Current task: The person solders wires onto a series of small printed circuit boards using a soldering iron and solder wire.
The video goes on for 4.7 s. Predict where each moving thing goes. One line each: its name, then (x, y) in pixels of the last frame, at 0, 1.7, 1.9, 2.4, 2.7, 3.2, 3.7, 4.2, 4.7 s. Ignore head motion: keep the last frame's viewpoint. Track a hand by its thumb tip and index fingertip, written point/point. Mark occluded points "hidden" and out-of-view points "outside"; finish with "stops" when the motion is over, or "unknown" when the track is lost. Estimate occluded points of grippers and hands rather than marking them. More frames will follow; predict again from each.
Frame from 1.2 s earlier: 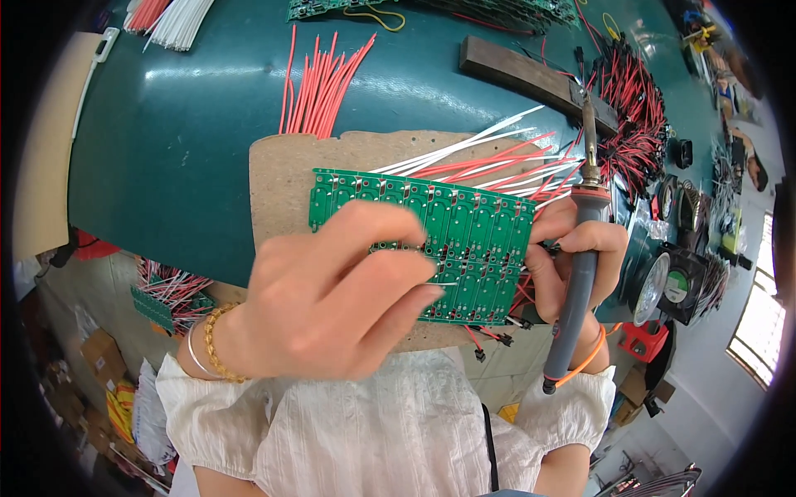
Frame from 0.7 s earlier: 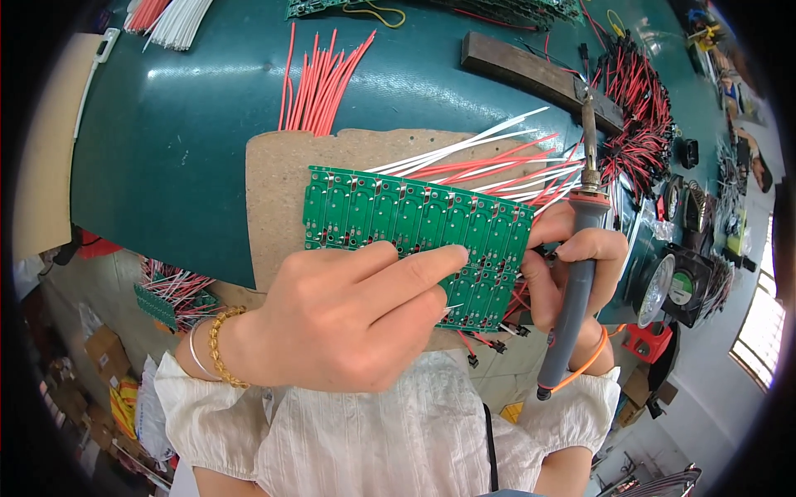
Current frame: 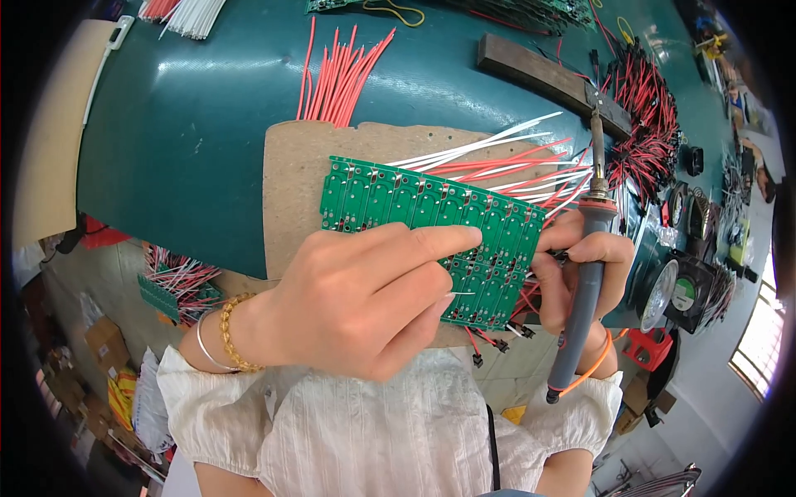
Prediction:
grey soldering iron: (593, 248) (590, 277) (635, 334) (585, 332) (580, 336) (574, 343) (593, 347) (668, 375) (718, 238)
thin solder wire: (458, 293) (468, 281) (477, 278) (475, 274) (472, 274) (466, 273) (466, 266) hidden hidden
left hand: (421, 290)/(427, 288) (429, 286)/(431, 291) (433, 283)/(441, 287) (432, 277)/(443, 282) (428, 279)/(444, 279) (430, 281)/(448, 281) (433, 279)/(449, 278) (190, 260)/(195, 252) (339, 319)/(335, 241)
right hand: (538, 248)/(580, 249) (532, 272)/(565, 265) (636, 409)/(649, 340) (610, 338)/(612, 322) (601, 346)/(606, 328) (589, 365)/(598, 344) (601, 362)/(610, 344) (683, 352)/(669, 361) (719, 218)/(716, 224)

